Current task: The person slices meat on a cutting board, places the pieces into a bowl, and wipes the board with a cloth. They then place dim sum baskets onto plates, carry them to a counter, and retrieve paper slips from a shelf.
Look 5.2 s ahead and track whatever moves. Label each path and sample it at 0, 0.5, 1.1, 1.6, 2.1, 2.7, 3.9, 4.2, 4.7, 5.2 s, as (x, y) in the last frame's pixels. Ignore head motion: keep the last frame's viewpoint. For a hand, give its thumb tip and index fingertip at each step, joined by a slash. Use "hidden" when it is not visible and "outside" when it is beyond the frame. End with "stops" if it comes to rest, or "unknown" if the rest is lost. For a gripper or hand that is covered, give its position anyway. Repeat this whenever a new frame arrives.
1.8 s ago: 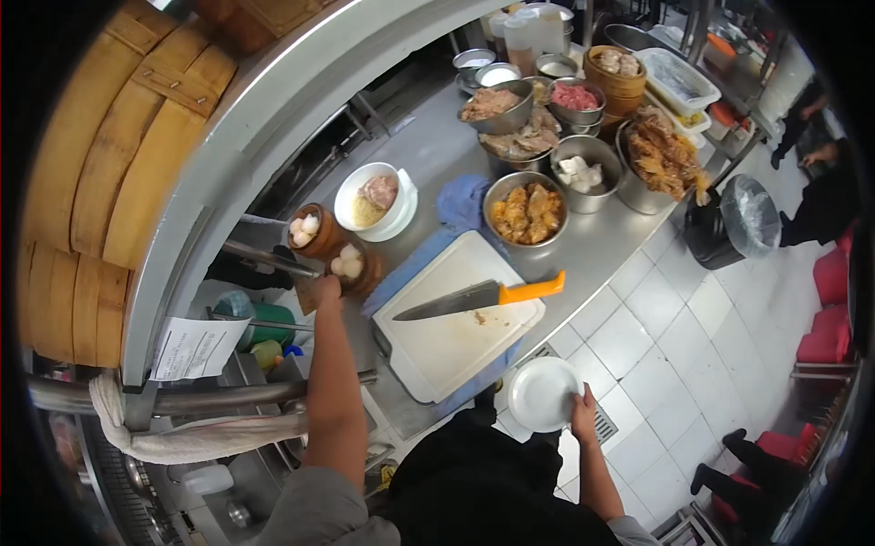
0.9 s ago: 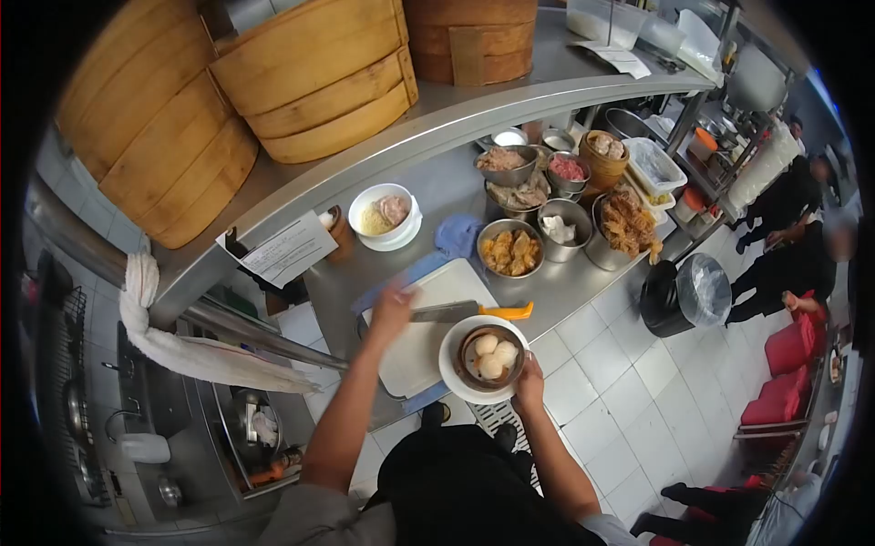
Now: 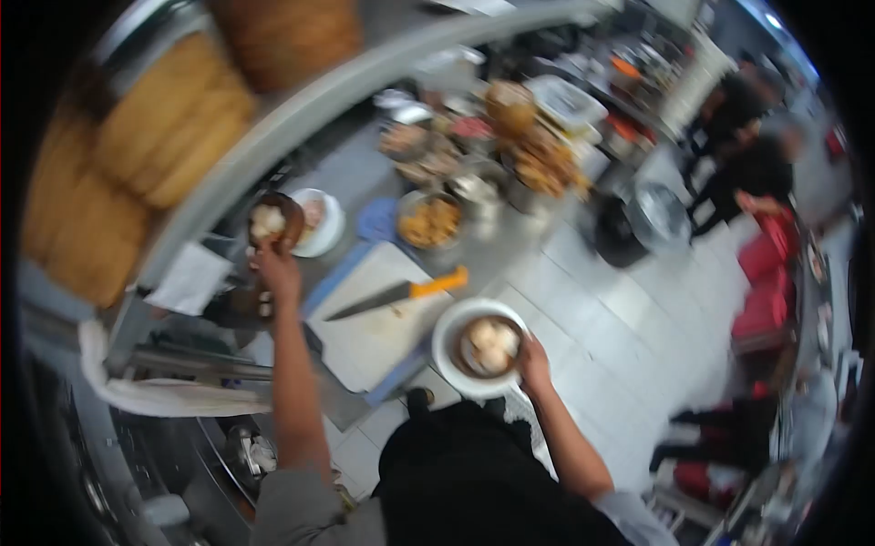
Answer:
white round plate: (480, 349) (578, 338) (674, 438) (712, 499) outside outside outside hidden hidden hidden
small bamboo basket of round buns: (489, 345) (540, 317) hidden hidden hidden hidden hidden hidden hidden hidden
small bamboo basket of round buns: (275, 221) (569, 310) (668, 421) (709, 487) outside outside outside hidden hidden hidden
left hand: (285, 236)/(274, 232) (535, 341)/(540, 327) (644, 396)/(642, 365) (700, 461)/(689, 451) (701, 539)/(708, 534) outside (589, 462)/(580, 460) (513, 475)/(497, 464) (357, 406)/(345, 399) (255, 317)/(257, 319)
right hand: (524, 330)/(510, 328) (579, 308)/(565, 302) (655, 417)/(649, 406) (684, 480)/(679, 473) outside outside (650, 513)/(653, 504) (630, 490)/(628, 487) (539, 385)/(547, 380) (400, 348)/(403, 340)

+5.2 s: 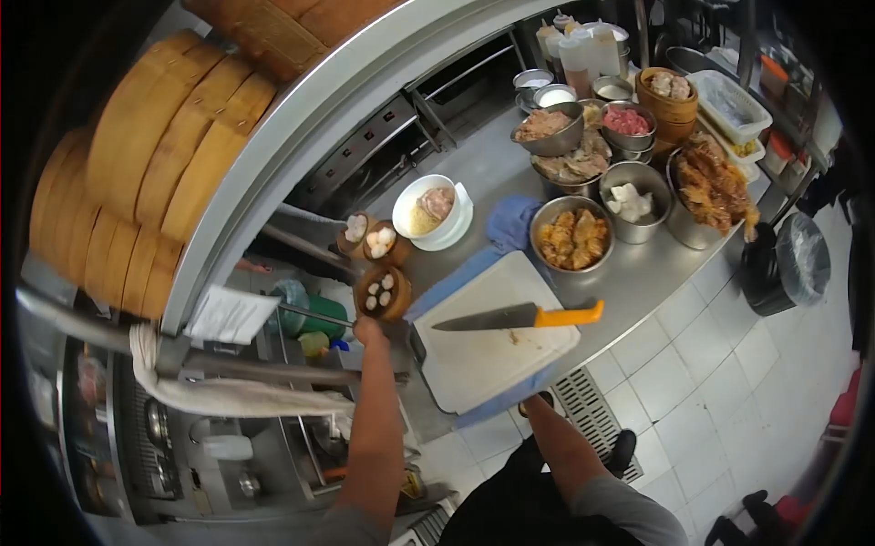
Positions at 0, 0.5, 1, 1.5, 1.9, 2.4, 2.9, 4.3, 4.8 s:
white round plate: hidden hidden hidden (587, 448) (556, 370) (607, 415) (621, 462) (620, 477) (631, 505)
small bamboo basket of round buns: (386, 244) (386, 244) (386, 244) (366, 239) (490, 353) (620, 416) (634, 466) (629, 480) (638, 505)
small bamboo basket of four dark-wrapped dumplings: (383, 292) (383, 292) (383, 292) (383, 292) (383, 292) (383, 292) (385, 298) (453, 339) (453, 339)
small bamboo basket of four dark-wrapped dumplings: hidden hidden hidden hidden hidden hidden (361, 234) (395, 266) (428, 340)
left hand: (360, 306)/(363, 307) (363, 256)/(361, 248) (367, 242)/(361, 241) (340, 234)/(330, 230) (455, 327)/(458, 329) (431, 328)/(410, 317) (400, 312)/(382, 308) (380, 271)/(385, 278) (401, 329)/(404, 330)
right hand: (513, 364)/(519, 355) (506, 364)/(513, 356) (531, 396)/(539, 388) (622, 446)/(621, 432) (603, 362)/(607, 346) (656, 409)/(639, 400) (661, 465)/(654, 449) (661, 483)/(657, 467) (672, 515)/(668, 497)

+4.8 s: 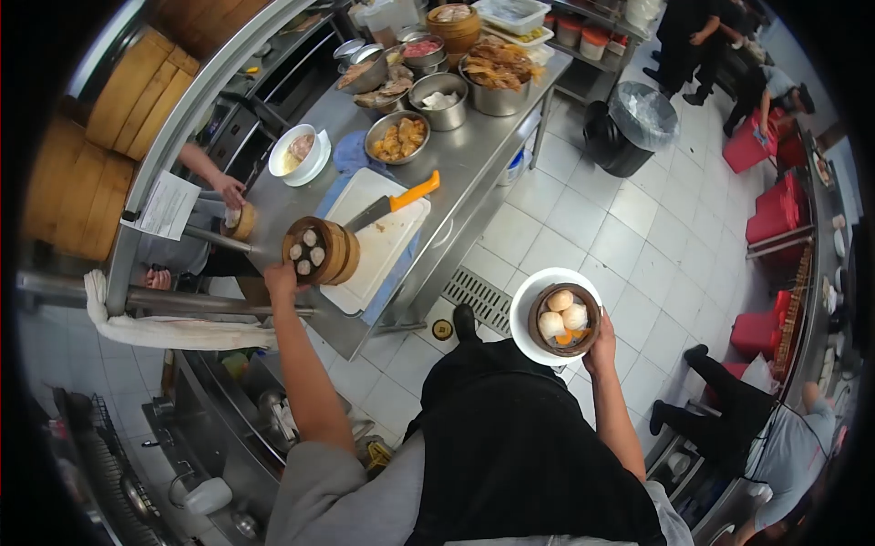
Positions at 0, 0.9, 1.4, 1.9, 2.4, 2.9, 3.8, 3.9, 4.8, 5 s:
white round plate: (555, 317) (666, 406) (661, 531) outside outside hidden hidden hidden hidden hidden
small bamboo basket of round buns: (565, 319) (661, 407) (657, 533) outside outside hidden hidden hidden hidden hidden
small bamboo basket of four dark-wrapped dumplings: (335, 255) (335, 255) (335, 255) (335, 255) (335, 255) (335, 255) (335, 255) (335, 255) (363, 274) (396, 286)
small bamboo basket of four dark-wrapped dumplings: (312, 251) hidden hidden hidden hidden hidden (316, 249) (316, 249) (341, 267) (375, 280)
white round plate: hidden hidden hidden hidden hidden hidden hidden hidden (435, 271) (427, 299)
left hand: (289, 255)/(293, 259) (554, 355)/(549, 349) (653, 294)/(644, 289) (633, 409)/(628, 403) (611, 415)/(604, 410) (511, 428)/(505, 425) (306, 312)/(315, 304) (286, 276)/(296, 268) (309, 264)/(321, 259) (346, 269)/(360, 261)
right hand: (599, 306)/(585, 296) (677, 431)/(677, 419) outside/(646, 543) outside outside (632, 454)/(633, 453) (405, 279)/(410, 274) (396, 272)/(402, 267) (433, 278)/(439, 272) (454, 291)/(458, 285)

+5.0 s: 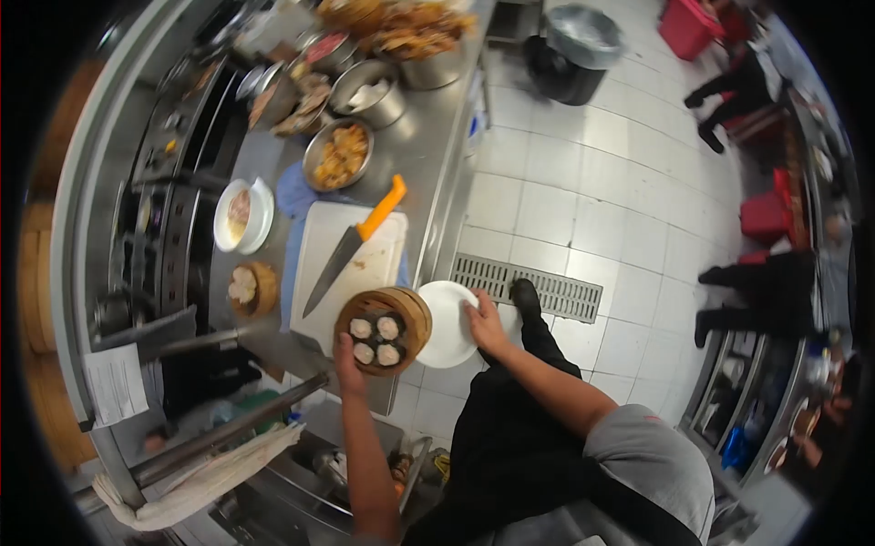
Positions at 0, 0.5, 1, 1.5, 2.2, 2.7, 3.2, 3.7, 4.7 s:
small bamboo basket of four dark-wrapped dumplings: (402, 322) hidden hidden hidden (794, 411) (801, 404) stops
small bamboo basket of four dark-wrapped dumplings: (377, 334) (640, 364) (753, 421) (770, 437) (802, 415) (808, 408) stops
white round plate: (442, 324) (626, 356) (749, 421) (769, 437) (791, 410) (799, 403) stops
left hand: (340, 331)/(352, 313) (635, 345)/(633, 323) (763, 400)/(759, 387) (787, 422)/(783, 407) (807, 404)/(804, 399) (756, 366)/(742, 365) (567, 403)/(557, 420) (585, 433)/(580, 432) (268, 300)/(245, 307)
right hand: (467, 300)/(468, 291) (656, 344)/(650, 335) (748, 432)/(749, 426) (758, 452)/(759, 447) (784, 422)/(784, 418) (765, 435)/(773, 434) (730, 379)/(734, 372) (648, 283)/(655, 275) (394, 295)/(397, 282)

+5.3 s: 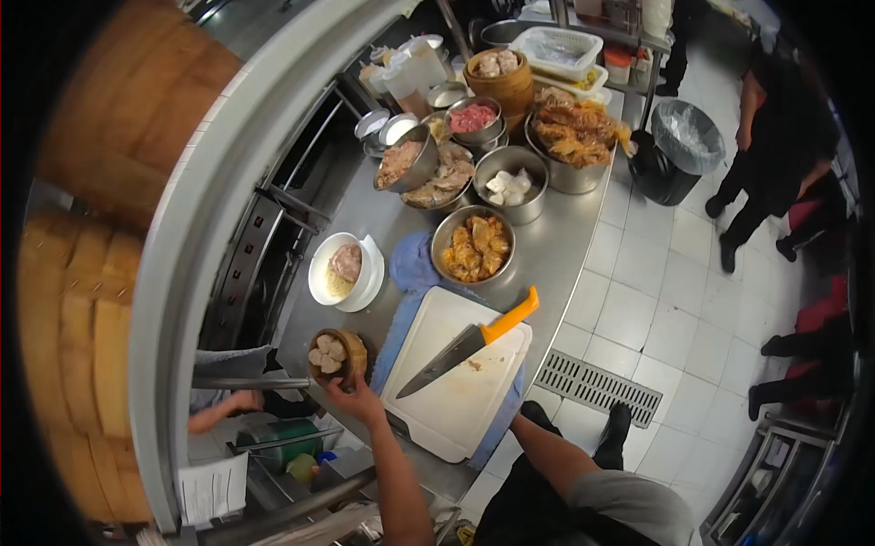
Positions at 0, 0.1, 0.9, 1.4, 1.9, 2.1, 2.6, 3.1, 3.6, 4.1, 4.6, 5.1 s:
small bamboo basket of pale dumplings: (335, 356) (330, 366) (732, 464) (748, 523) outside hidden hidden hidden hidden hidden hidden hidden
white round plate: hidden hidden (706, 443) (741, 515) outside outside hidden hidden hidden hidden hidden hidden
crumpled blue cloth: (413, 261) (413, 261) (413, 261) (413, 261) (413, 261) (413, 261) (413, 261) (413, 261) (413, 261) (413, 261) (410, 261) (396, 309)
left hand: (356, 368)/(341, 373) (355, 380)/(339, 384) (725, 505)/(739, 493) (728, 433)/(733, 421) (763, 443)/(760, 441) (737, 482)/(734, 479) (737, 490)/(732, 488) (627, 529)/(615, 527) (592, 540)/(590, 538) (512, 469)/(498, 458) (432, 255)/(417, 244) (392, 317)/(388, 314)
right hand: (487, 391)/(493, 380) (503, 398)/(508, 387) (758, 475)/(752, 469) outside/(751, 542) unknown

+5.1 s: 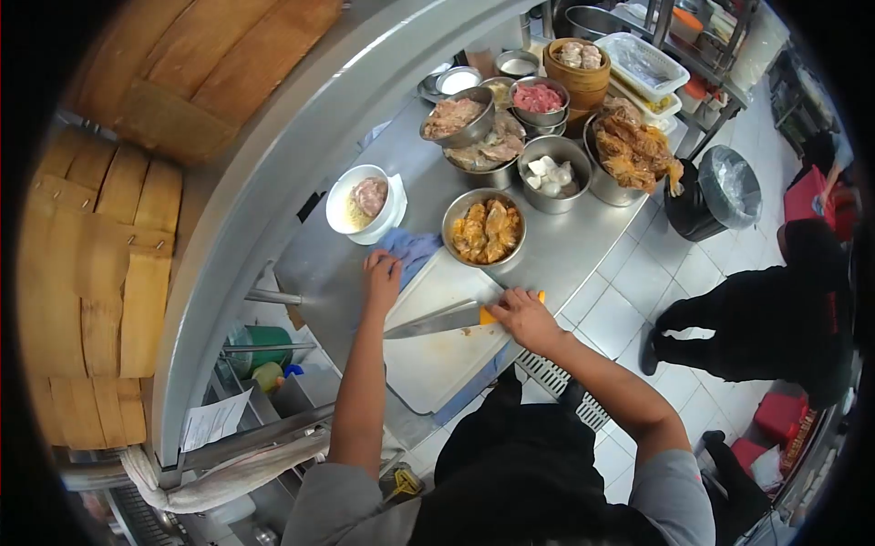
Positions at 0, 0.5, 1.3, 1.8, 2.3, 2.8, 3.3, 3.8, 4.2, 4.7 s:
large knife with orange handle: (462, 317) (469, 317) (502, 339) (672, 390) (698, 399) (695, 401) (659, 344) (564, 413) (460, 316) (441, 311)
crumpled blue cloth: (406, 253) (332, 259) (344, 307) (429, 319) (422, 301) (552, 272) (620, 375) (444, 393) (410, 366) (408, 368)
left hand: (401, 261)/(399, 257) (327, 268)/(322, 259) (338, 305)/(332, 312) (440, 319)/(429, 304) (432, 297)/(418, 285) (566, 277)/(559, 247) (603, 372)/(608, 350) (432, 385)/(416, 374) (418, 365)/(395, 346) (348, 220)/(345, 217)
right hand: (507, 316)/(493, 306) (510, 314)/(496, 305) (554, 347)/(540, 330) (699, 423)/(703, 403) (714, 445)/(721, 426) (705, 453)/(713, 435) (660, 414)/(671, 394) (620, 438)/(614, 416) (508, 349)/(504, 327) (497, 338)/(501, 314)

